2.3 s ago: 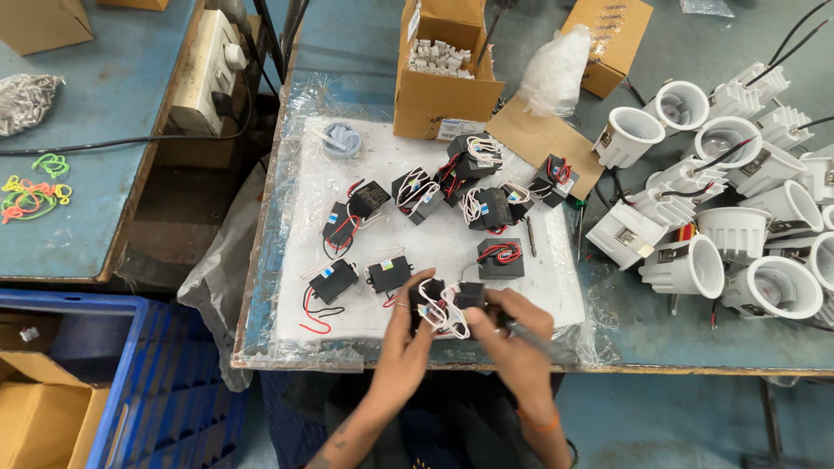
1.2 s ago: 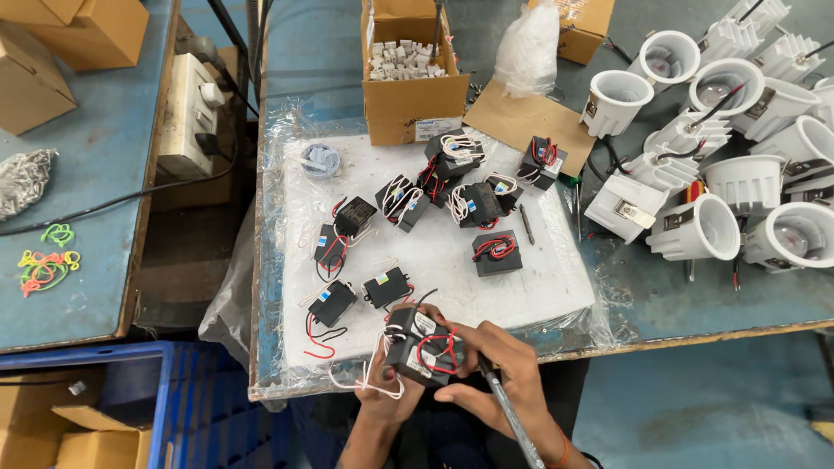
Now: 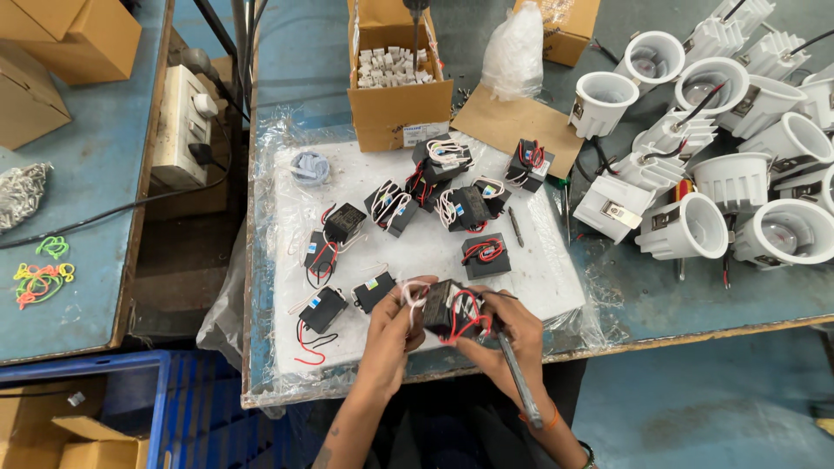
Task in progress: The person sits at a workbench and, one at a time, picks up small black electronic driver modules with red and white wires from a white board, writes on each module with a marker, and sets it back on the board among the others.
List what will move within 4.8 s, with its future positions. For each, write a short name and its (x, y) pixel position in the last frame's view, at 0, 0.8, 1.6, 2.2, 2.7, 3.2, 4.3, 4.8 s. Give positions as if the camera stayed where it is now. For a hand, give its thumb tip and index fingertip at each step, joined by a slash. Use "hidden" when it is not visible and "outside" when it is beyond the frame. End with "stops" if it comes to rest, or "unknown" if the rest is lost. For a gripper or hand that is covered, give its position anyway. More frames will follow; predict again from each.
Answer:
black marker pen: (517, 375) (539, 353) (504, 362) (505, 364) (505, 364) (509, 364) (529, 374) (558, 384)
black driver module with blue and white stickers, loose wires: (467, 314) (483, 290) (461, 301) (467, 302) (469, 302) (474, 303) (489, 306) (518, 305)
black driver module with blue and white stickers, red wire loop: (437, 304) (428, 299) (427, 297) (427, 297) (427, 297) (427, 297) (427, 297) (464, 252)
black driver module with blue sticker and looped white wire: (344, 221) (344, 221) (344, 221) (313, 215) (328, 209) (351, 200) stops
black driver module wrapped in white wire: (391, 207) (391, 207) (391, 207) (391, 207) (391, 207) (479, 196) (510, 185) (510, 185)
black driver module with bundled white wire: (464, 207) (464, 207) (464, 207) (464, 207) (464, 207) (519, 218) (572, 238) (572, 238)
black driver module with printed face: (442, 156) (442, 156) (442, 156) (442, 156) (442, 156) (464, 135) (422, 160) (422, 160)
black driver module with red and black wires: (424, 186) (424, 186) (424, 186) (424, 186) (424, 186) (473, 165) (481, 168) (481, 168)
black driver module with blue sticker: (491, 195) (491, 195) (491, 195) (491, 195) (491, 195) (514, 185) (550, 180) (550, 180)
left hand: (419, 298)/(435, 285) (450, 325)/(420, 277) (345, 281)/(338, 264) (323, 220)/(303, 192) (393, 222)/(350, 179) (501, 215)/(469, 186) (460, 245)/(463, 219) (474, 287)/(465, 206)
right hand: (450, 339)/(471, 288) (466, 308)/(488, 266) (446, 322)/(466, 281) (448, 322)/(471, 279) (448, 321)/(472, 279) (454, 323)/(480, 280) (470, 325)/(497, 287) (508, 322)/(530, 288)

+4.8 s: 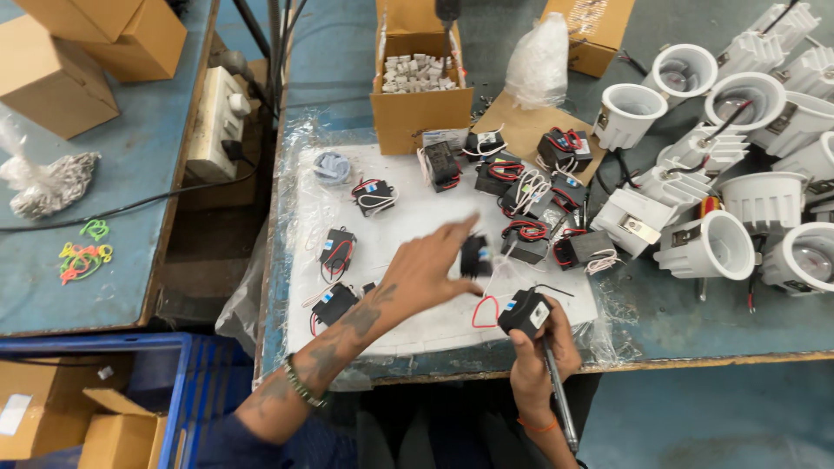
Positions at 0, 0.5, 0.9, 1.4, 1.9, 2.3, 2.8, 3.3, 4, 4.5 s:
black marker pen: (559, 395) (553, 393) (555, 392) (552, 394) (537, 392) (511, 382) (535, 414) (526, 336) (529, 359) (525, 368)
black driver module with blue and white stickers, loose wires: (524, 313) (516, 312) (517, 313) (515, 313) (504, 312) (440, 319) (447, 321) (460, 322) (460, 316) (464, 314)
black driver module with green sticker: (390, 291) (394, 290) (411, 279) (381, 230) stops
left hand: (481, 292)/(476, 211) (394, 316)/(385, 277) (421, 279)/(424, 270) (391, 248)/(381, 218) (480, 359)/(473, 309) (436, 336)/(434, 302) (448, 338)/(435, 325) (460, 335)/(453, 323) (438, 342)/(455, 328) (442, 343)/(449, 336)
right hand: (512, 329)/(537, 297) (500, 320)/(526, 293) (501, 323)/(527, 295) (496, 324)/(524, 294) (480, 326)/(518, 292) (468, 333)/(462, 303) (524, 362)/(492, 351) (512, 285)/(490, 298) (480, 322)/(481, 320) (482, 330)/(487, 333)

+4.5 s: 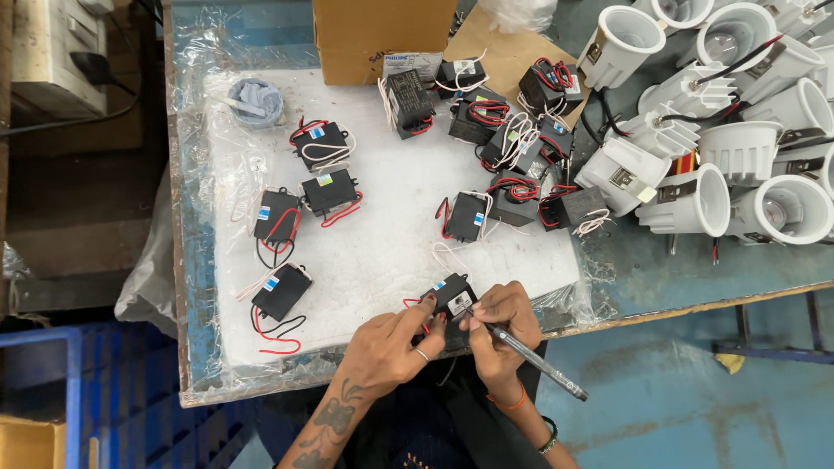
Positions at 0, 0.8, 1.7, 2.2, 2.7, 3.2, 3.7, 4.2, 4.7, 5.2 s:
right hand: (476, 313)/(483, 317) (457, 316)/(469, 321) (456, 312)/(466, 314) (454, 313)/(465, 315) (455, 310)/(465, 314) (457, 309)/(469, 314) stops

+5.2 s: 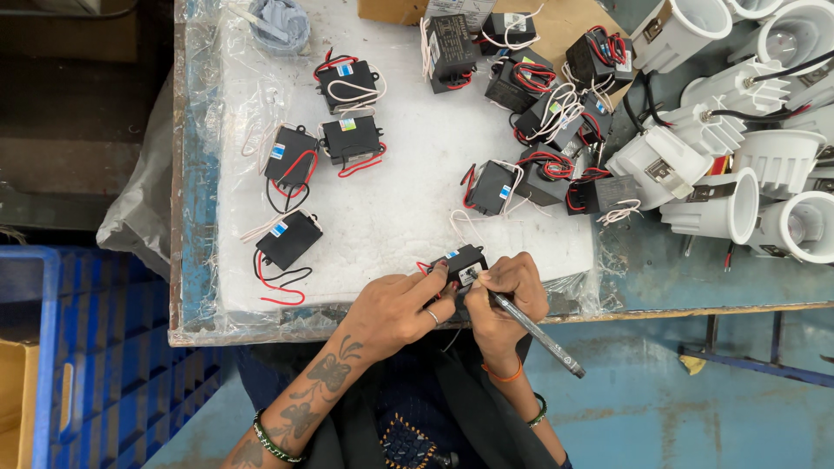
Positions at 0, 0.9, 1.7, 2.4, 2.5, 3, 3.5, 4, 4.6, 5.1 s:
black marker pen: (533, 332) (562, 339) (578, 326) (583, 330) (582, 330) (584, 334) (580, 329) (589, 333) (596, 329) (598, 328)
black driver module with blue and white stickers, loose wires: (465, 264) (465, 264) (392, 204) (383, 208) stops
black driver module with blue and white stickers, red wire loop: (493, 188) (493, 188) (493, 188) (497, 229) (500, 240) (499, 262) (488, 265) (488, 273) (490, 273) (485, 267)
left hand: (443, 299)/(439, 298) (434, 295)/(455, 280) (386, 263)/(421, 223) (486, 256)/(493, 228) (487, 261)/(491, 242) (480, 275)/(495, 245) (477, 279)/(484, 269) (498, 281)/(490, 224) (481, 274)/(502, 230) (457, 291)/(501, 244)
right hand: (478, 280)/(489, 288) (509, 289)/(517, 297) (530, 278)/(536, 288) (534, 281)/(540, 289) (534, 282)/(540, 290) (537, 284)/(543, 290) (533, 282)/(538, 285) (544, 286)/(550, 290) (554, 286)/(562, 289) (553, 282)/(561, 286)

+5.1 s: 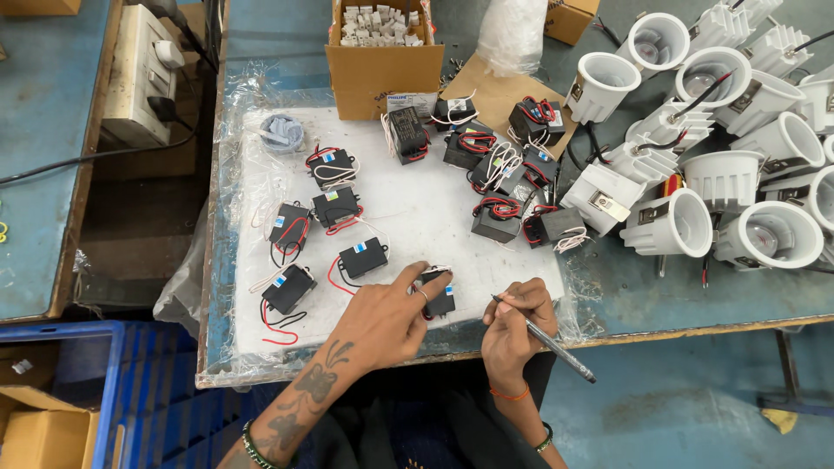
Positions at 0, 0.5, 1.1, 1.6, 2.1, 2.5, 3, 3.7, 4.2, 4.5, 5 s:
black marker pen: (547, 340) (546, 341) (545, 339) (504, 272) (492, 359) (433, 384) (464, 364) (510, 336) (491, 342) (485, 344) (484, 344)
left hand: (417, 316)/(447, 272) (438, 314)/(434, 287) (426, 303)/(428, 294) (427, 309)/(433, 298) (426, 301)/(428, 294) (431, 310)/(439, 299) (442, 317)/(431, 292) (435, 302)/(427, 274) (424, 310)/(426, 278) stops
right hand: (505, 303)/(509, 305) (505, 302)/(509, 307) (502, 301)/(505, 306) (443, 263)/(447, 261) (434, 350)/(443, 346) (406, 369)/(415, 369) (393, 378)/(409, 383) (470, 305)/(471, 303) (447, 304)/(449, 309) (442, 306)/(446, 307) (440, 305)/(445, 305)

